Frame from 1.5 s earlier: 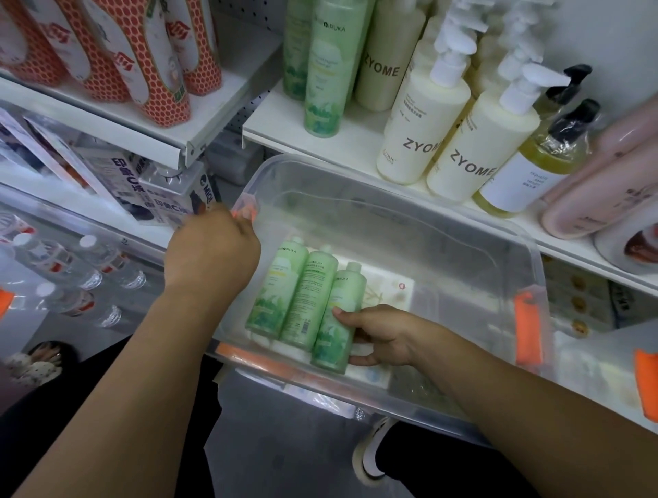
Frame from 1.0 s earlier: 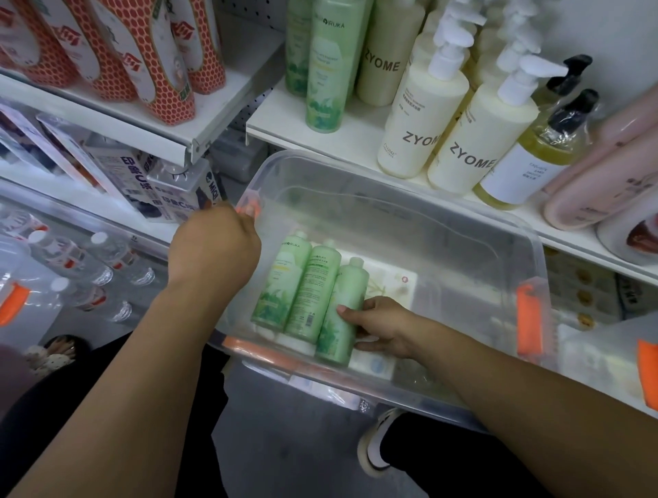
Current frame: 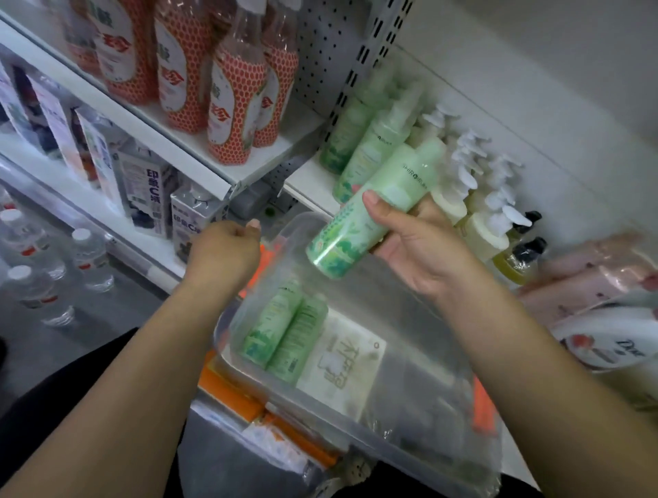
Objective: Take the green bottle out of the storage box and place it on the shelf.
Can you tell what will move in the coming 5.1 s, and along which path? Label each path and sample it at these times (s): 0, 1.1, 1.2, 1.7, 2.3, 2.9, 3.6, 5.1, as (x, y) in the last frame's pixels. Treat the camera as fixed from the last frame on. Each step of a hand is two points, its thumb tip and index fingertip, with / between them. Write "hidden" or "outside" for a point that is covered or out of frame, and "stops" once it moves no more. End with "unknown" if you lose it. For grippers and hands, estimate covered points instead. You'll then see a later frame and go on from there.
green bottle: (375, 208) (322, 136) (324, 138) (328, 140) (327, 140) (337, 136) stops
clear plastic storage box with orange latches: (365, 354) (356, 331) (357, 330) (358, 328) (359, 330) (360, 331) (363, 334) (382, 347)
left hand: (252, 216)/(245, 253) (280, 228)/(266, 250) (281, 229)/(266, 251) (284, 228)/(271, 256) (283, 227)/(272, 255) (285, 229)/(274, 256) (289, 232)/(277, 251) (285, 232)/(275, 263)
right hand: (362, 205)/(364, 187) (310, 146)/(337, 76) (318, 145)/(337, 70) (329, 138)/(349, 85) (329, 135)/(349, 84) (345, 159)/(400, 73) (352, 166)/(401, 98) (300, 315)/(299, 322)

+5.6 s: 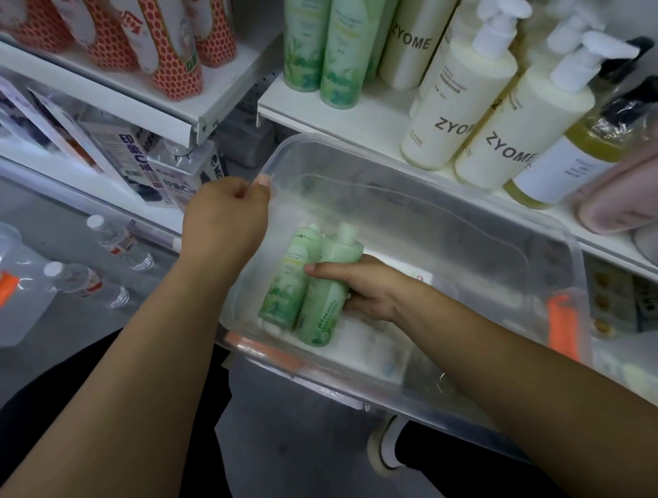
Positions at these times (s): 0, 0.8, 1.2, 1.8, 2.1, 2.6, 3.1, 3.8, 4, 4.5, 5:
green bottle: (330, 289) (361, 18) (333, 32) (331, 38) (292, 16) (281, 12) (280, 13) (283, 14) (280, 21) stops
clear plastic storage box with orange latches: (408, 290) (399, 293) (388, 289) (389, 289) (386, 287) (388, 286) (386, 289) (383, 289) (387, 289) (396, 281) (397, 280)
left hand: (264, 171)/(255, 214) (243, 204)/(222, 237) (243, 211)/(215, 238) (244, 205)/(229, 241) (246, 207)/(222, 238) (249, 203)/(229, 238) (244, 207)/(223, 237) (245, 207)/(218, 238) (245, 208)/(221, 242) (245, 208)/(231, 245) (256, 203)/(241, 250)
right hand: (305, 273)/(308, 264) outside outside (287, 80)/(332, 67) (261, 61)/(301, 58) (247, 53)/(299, 50) (268, 94)/(312, 90) (262, 83)/(302, 84) (286, 96)/(325, 95) (285, 265)/(298, 281) (283, 260)/(294, 275)

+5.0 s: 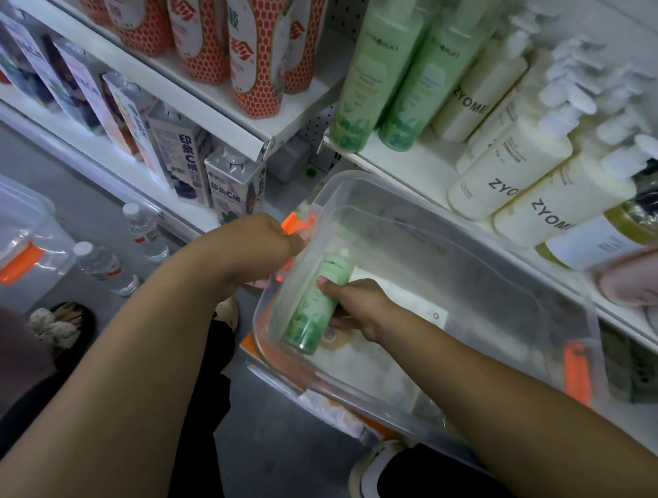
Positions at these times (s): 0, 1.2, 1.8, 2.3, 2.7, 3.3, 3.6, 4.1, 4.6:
green bottle: (318, 302) (428, 97) (417, 96) stops
clear plastic storage box with orange latches: (424, 316) (407, 320) (403, 319) (407, 326) (399, 325) stops
left hand: (323, 226)/(295, 266) (298, 230)/(298, 222) (308, 201)/(295, 224) (306, 193)/(271, 185) (410, 230)/(380, 199) (502, 217)/(474, 176) (503, 215)/(474, 173) (533, 185)/(514, 111) (533, 185)/(538, 98)
right hand: (318, 279)/(324, 294) (419, 103)/(446, 87) (393, 116)/(434, 100) (397, 157)/(432, 136) (503, 277)/(519, 261) (529, 246)/(543, 254) (516, 229)/(540, 238) (561, 218)/(642, 179) (567, 202)/(593, 166)

